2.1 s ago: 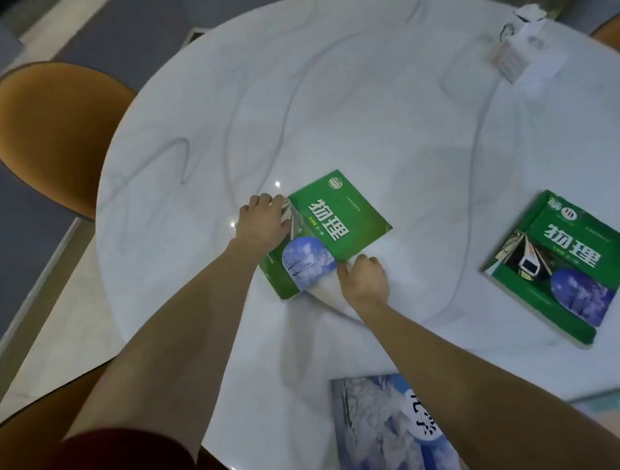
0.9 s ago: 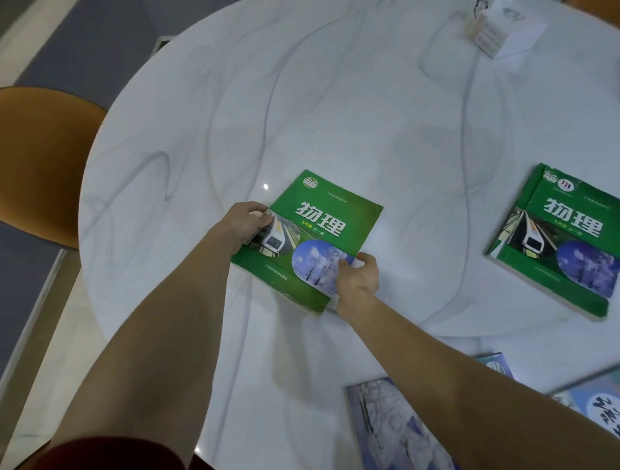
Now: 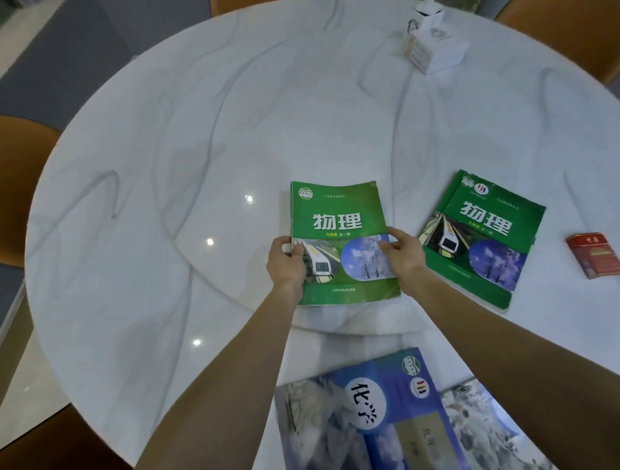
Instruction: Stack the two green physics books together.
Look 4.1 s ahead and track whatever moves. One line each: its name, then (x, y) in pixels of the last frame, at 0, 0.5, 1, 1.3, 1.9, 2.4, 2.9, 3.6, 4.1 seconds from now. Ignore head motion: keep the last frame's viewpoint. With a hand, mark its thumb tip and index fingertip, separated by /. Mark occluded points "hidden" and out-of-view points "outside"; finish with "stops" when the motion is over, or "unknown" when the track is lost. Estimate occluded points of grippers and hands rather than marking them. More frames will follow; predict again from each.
worn dark green physics textbook: (481, 237) (481, 237) (481, 237) (481, 237) (481, 237) (480, 238) (482, 239) (458, 224) (369, 238)
left hand: (295, 246)/(292, 240) (306, 258)/(301, 256) (309, 257)/(302, 254) (356, 239)/(351, 230) (454, 221)/(444, 210) (454, 223)/(437, 212) (448, 211)/(438, 212) (415, 208)/(409, 208) (326, 235)/(318, 236)
right hand: (385, 244)/(389, 229) (396, 249)/(392, 254) (403, 254)/(402, 255) (418, 248)/(419, 242) (518, 236)/(523, 237) (518, 252)/(534, 257) (525, 258)/(533, 262) (510, 239)/(510, 233) (416, 234)/(414, 227)

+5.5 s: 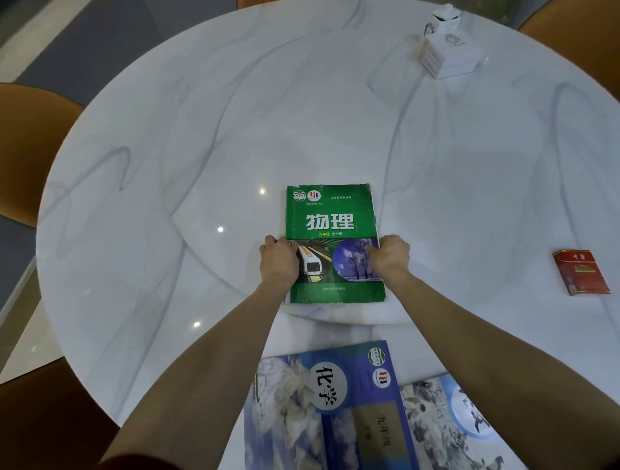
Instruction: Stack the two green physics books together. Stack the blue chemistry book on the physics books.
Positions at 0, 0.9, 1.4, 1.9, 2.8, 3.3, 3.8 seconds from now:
blue chemistry textbook: (327, 411) (327, 411) (327, 393) (331, 397) (343, 336) (346, 255) (338, 233)
left hand: (288, 243)/(286, 247) (335, 322)/(338, 307) (318, 373)/(322, 349) (320, 361)/(321, 348) (307, 305)/(316, 304) (293, 240)/(297, 237) (295, 222)/(294, 217)
right hand: (372, 245)/(376, 257) (392, 338)/(393, 335) (357, 451)/(352, 466) outside (399, 390)/(411, 394) (402, 259)/(403, 245) (386, 218)/(385, 212)

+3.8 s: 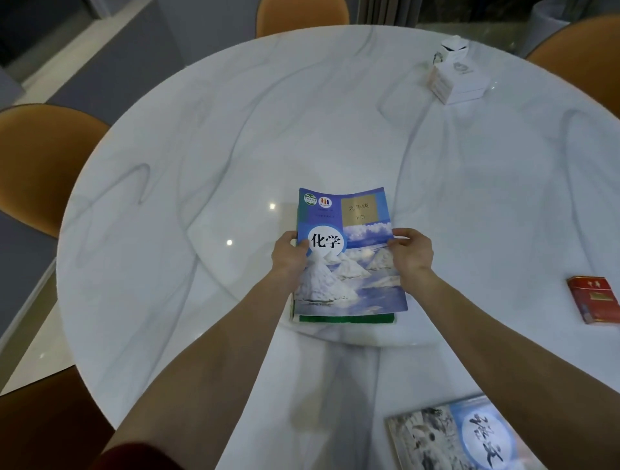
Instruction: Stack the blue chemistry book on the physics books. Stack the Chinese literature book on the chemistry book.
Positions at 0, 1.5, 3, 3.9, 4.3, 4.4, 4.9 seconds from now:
blue chemistry textbook: (347, 252) (344, 261) (337, 259) stops
Chinese literature textbook: (470, 446) (470, 446) outside (501, 428) (455, 338) (433, 315) (362, 259)
left hand: (304, 240)/(304, 235) (303, 252)/(296, 247) (469, 424)/(463, 397) (471, 365)/(465, 360) (409, 297)/(403, 292) (387, 282)/(382, 277) (313, 247)/(309, 245)
right hand: (394, 239)/(394, 233) (393, 258)/(392, 258) outside outside (517, 373)/(512, 372) (496, 340)/(491, 340) (408, 254)/(406, 255)

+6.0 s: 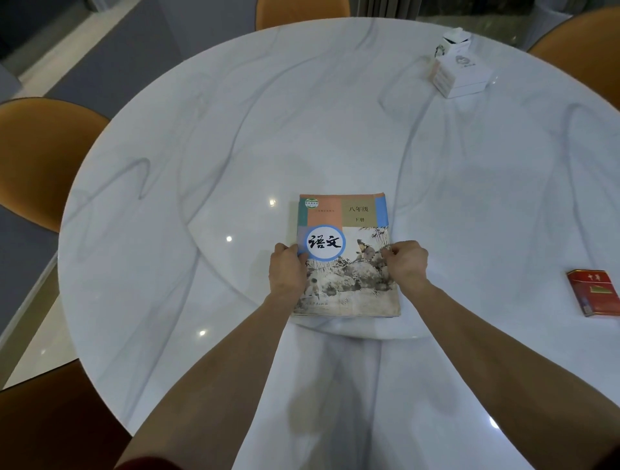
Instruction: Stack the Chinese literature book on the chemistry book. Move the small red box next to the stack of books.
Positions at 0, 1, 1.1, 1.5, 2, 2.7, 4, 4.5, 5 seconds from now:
small red box: (594, 293) (594, 293) (594, 293) (594, 293) (594, 293) (605, 290) (306, 242) (176, 261) (151, 278)
left hand: (300, 252)/(298, 254) (379, 234)/(368, 223) (401, 236)/(389, 225) (499, 252)/(486, 240) (597, 299)/(591, 268) (610, 312)/(604, 275) (311, 271)/(314, 215) (172, 285)/(176, 234) (144, 293)/(159, 257)
right hand: (389, 252)/(393, 266) (442, 240)/(444, 235) (463, 242)/(465, 237) (572, 266)/(571, 266) outside (617, 285)/(612, 283) (315, 236)/(316, 228) (179, 259)/(184, 249) (156, 278)/(154, 278)

